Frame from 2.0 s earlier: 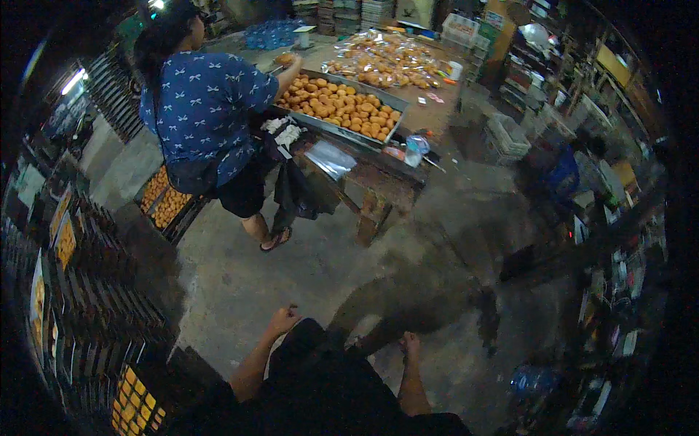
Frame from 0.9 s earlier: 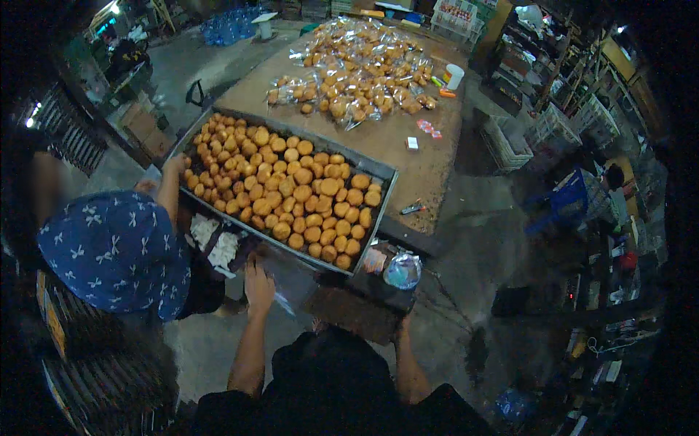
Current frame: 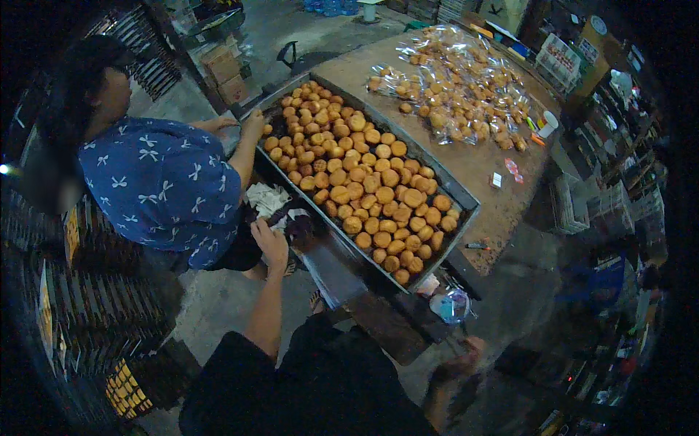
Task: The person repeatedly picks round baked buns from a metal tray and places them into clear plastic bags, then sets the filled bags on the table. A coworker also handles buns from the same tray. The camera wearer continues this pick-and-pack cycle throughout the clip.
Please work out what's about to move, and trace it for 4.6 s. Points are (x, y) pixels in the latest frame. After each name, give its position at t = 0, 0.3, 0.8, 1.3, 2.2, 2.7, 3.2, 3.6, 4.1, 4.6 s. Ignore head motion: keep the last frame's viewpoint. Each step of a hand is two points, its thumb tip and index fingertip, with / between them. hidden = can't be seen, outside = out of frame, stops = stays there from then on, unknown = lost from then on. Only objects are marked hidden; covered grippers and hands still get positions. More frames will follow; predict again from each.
white and maroon cloth: (273, 207) (283, 233) (265, 239) (280, 218) (293, 221) stops
pair of round golden buns: hidden hidden hidden hidden hidden (428, 226) (452, 233) (470, 265) (459, 253) (421, 246)
left hand: (275, 229)/(264, 217) (272, 245)/(261, 232) (268, 243)/(262, 232) (295, 222)/(279, 209) (315, 264)/(309, 243) (335, 264)/(325, 247) (344, 261)/(335, 246) (336, 265)/(329, 247) (320, 265)/(318, 260) (326, 268)/(319, 262)
right hand: (466, 354)/(468, 340) (304, 235)/(302, 222) (275, 234)/(285, 218) (383, 261)/(348, 242) (491, 289)/(502, 278) (428, 240)/(426, 218) (447, 237)/(459, 224) (465, 269)/(482, 257) (457, 259)/(471, 249) (421, 250)/(432, 241)

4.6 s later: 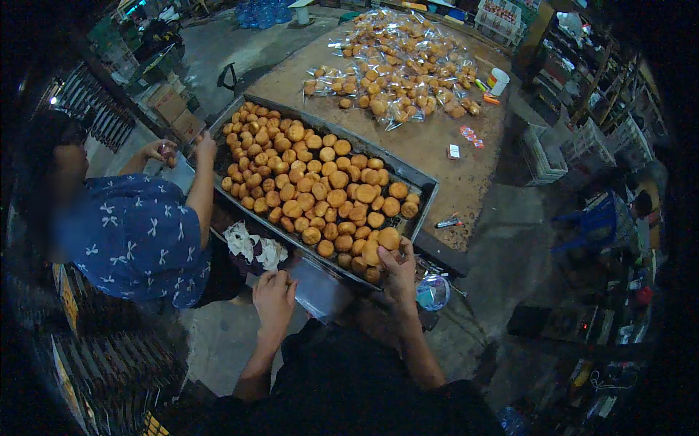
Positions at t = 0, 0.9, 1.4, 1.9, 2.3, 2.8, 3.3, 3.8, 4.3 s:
clear plastic bag: (316, 292) (338, 299) (337, 275) (341, 250) (343, 246) (338, 265) (345, 279) (336, 266) (321, 271)
pair of round golden buns: (380, 245) (356, 270) (336, 289) (327, 250) (329, 245) (326, 262) (336, 279) (322, 262) (311, 267)
left hand: (294, 286)/(286, 282) (339, 299)/(344, 286) (322, 251)/(326, 225) (320, 269)/(318, 242) (309, 259)/(312, 243) (302, 263)/(313, 257) (329, 278)/(333, 262) (314, 264)/(326, 254) (314, 270)/(315, 255)
right hand: (380, 249)/(392, 237) (349, 285)/(339, 259) (345, 269)/(351, 256) (362, 274)/(368, 252) (355, 286)/(355, 268) (366, 283)/(354, 271) (351, 304)/(346, 280) (340, 300)/(342, 274) (332, 299)/(326, 283)

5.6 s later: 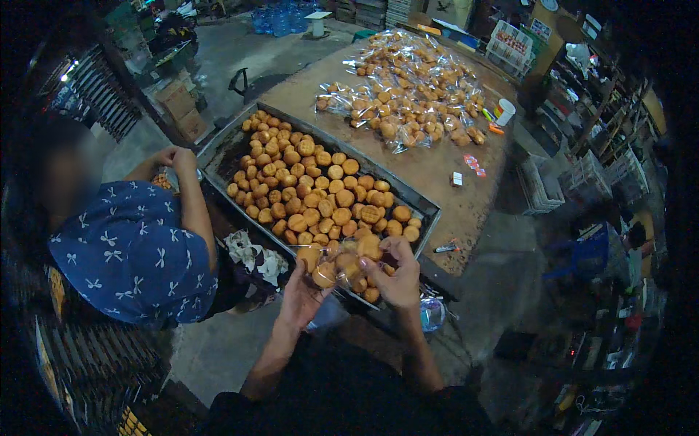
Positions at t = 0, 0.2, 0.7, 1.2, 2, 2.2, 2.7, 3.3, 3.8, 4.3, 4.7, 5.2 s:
clear plastic bag: (331, 265) (330, 269) (344, 276) (341, 279) (431, 102) (409, 135) stops
clear plastic bag: hidden hidden hidden hidden hidden hidden (318, 311) (315, 307) (311, 304) (333, 313) (339, 293) (365, 263)
pair of round golden buns: (317, 266) (317, 273) (325, 287) (327, 287) hidden hidden hidden hidden hidden hidden hidden hidden
pair of round golden buns: (359, 256) (347, 264) (355, 270) (350, 277) hidden hidden hidden hidden hidden hidden hidden hidden
pair of round golden buns: hidden hidden hidden hidden hidden hidden hidden (380, 274) (395, 240) (345, 280) (343, 289) (361, 271)
left hand: (300, 260)/(319, 253) (299, 265)/(318, 258) (316, 282)/(322, 267) (320, 284)/(324, 267) (302, 299)/(296, 283) (301, 298)/(294, 285) (298, 288)/(286, 271) (294, 285)/(289, 284) (285, 293)/(277, 288) (340, 311)/(338, 301) (337, 302)/(338, 292) (298, 272)/(310, 250)
right hand: (365, 258)/(381, 247) (363, 267)/(367, 260) (364, 261)/(367, 253) (352, 286)/(347, 270) (453, 101)/(447, 108) (438, 131)/(433, 136) (390, 264)/(390, 260) (378, 281)/(379, 272) (390, 238)/(393, 225) (342, 293)/(342, 264) (344, 305)/(343, 280) (387, 250)/(391, 253)

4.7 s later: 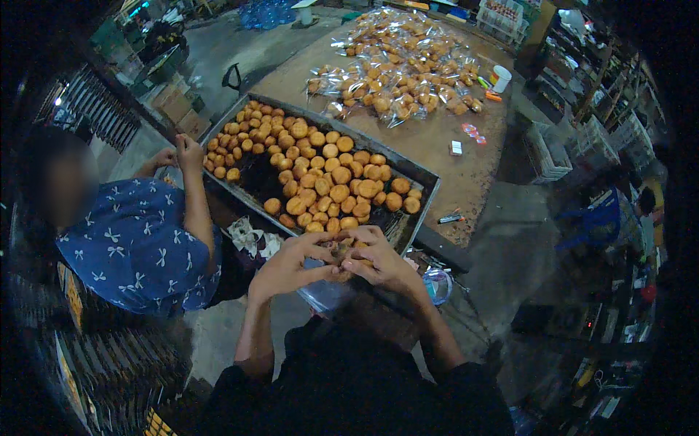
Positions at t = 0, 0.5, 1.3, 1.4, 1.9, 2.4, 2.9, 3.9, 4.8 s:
clear plastic bag: (339, 267) (362, 233) (355, 260) (362, 251) (356, 265) (351, 262) (329, 264) (340, 250) (347, 261)
pair of round golden buns: (341, 262) (357, 241) (353, 266) (361, 256) (351, 276) (343, 275) (313, 276) (323, 261) (335, 271)
pair of round golden buns: hidden hidden hidden hidden hidden hidden (397, 193) (381, 219) (374, 243)
left hand: (334, 275)/(335, 264) (293, 246)/(307, 226) (342, 262)/(347, 249) (338, 262)/(344, 251) (345, 262)/(352, 248) (339, 257)/(341, 242) (303, 257)/(307, 248) (308, 249)/(318, 236) (317, 256)/(333, 246)
right hand: (343, 278)/(341, 252) (381, 216)/(387, 219) (372, 247)/(366, 240) (380, 242)/(374, 233) (360, 260)/(360, 254) (352, 260)/(351, 247) (396, 205)/(394, 192) (378, 237)/(401, 208) (377, 257)/(391, 226)

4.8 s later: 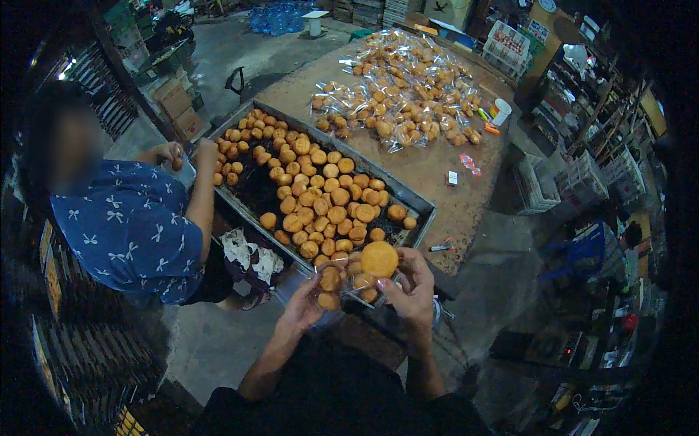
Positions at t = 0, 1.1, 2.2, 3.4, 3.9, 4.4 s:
clear plastic bag: (344, 281) (345, 287) (387, 276) (406, 154) stops
pair of round golden buns: (329, 290) (325, 289) (375, 287) (403, 164) stops
pair of round golden buns: (375, 266) (356, 290) (392, 272) (411, 155) stops
pair of round golden buns: hidden hidden hidden (402, 217) (402, 210) (389, 246)
left hand: (314, 274)/(329, 266) (328, 280)/(331, 265) (297, 272)/(317, 274) (293, 296)/(281, 283) (296, 296)/(286, 286) (294, 288)/(292, 285)
right hand: (379, 281)/(394, 251) (374, 294)/(370, 284) (405, 257)/(404, 251) (414, 180)/(416, 178) (404, 221)/(401, 200) (387, 254)/(399, 234)

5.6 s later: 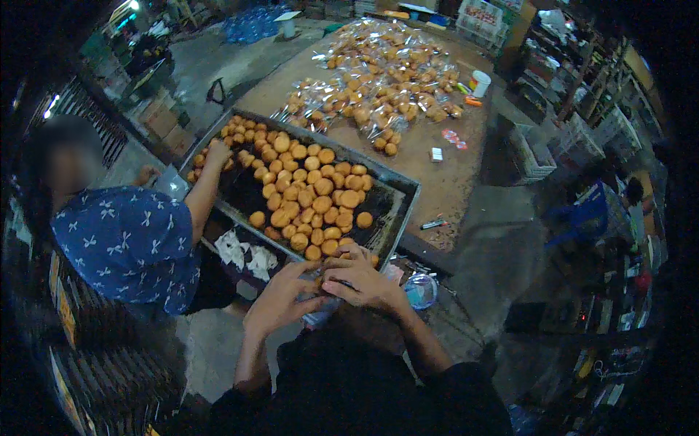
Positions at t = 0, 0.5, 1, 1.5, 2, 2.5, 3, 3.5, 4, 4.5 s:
clear plastic bag: (325, 296) (330, 267) (336, 262) (334, 273) (291, 266) (285, 273) (297, 267) (310, 259) (317, 270) (313, 267)
pair of round golden buns: (339, 268) (324, 271) (319, 267) (319, 277) (276, 278) (271, 284) (283, 280) (294, 273) (304, 278) (294, 278)
pair of round golden buns: hidden hidden hidden hidden hidden hidden (371, 256) (348, 228) (329, 258) (318, 258)
left hand: (320, 302)/(321, 290) (280, 258)/(276, 241) (317, 279)/(317, 261) (323, 286)/(322, 269) (285, 282)/(283, 263) (271, 283)/(276, 272) (280, 278)/(283, 266) (287, 271)/(295, 257) (300, 273)/(304, 259) (287, 268)/(307, 254)
right hand: (326, 293)/(322, 279) (337, 271)/(339, 264) (349, 286)/(345, 266) (338, 292)/(337, 266) (372, 214)/(364, 211) (377, 242)/(379, 235) (370, 258)/(371, 252) (346, 233)/(360, 217) (336, 263)/(340, 242) (330, 270)/(328, 262)

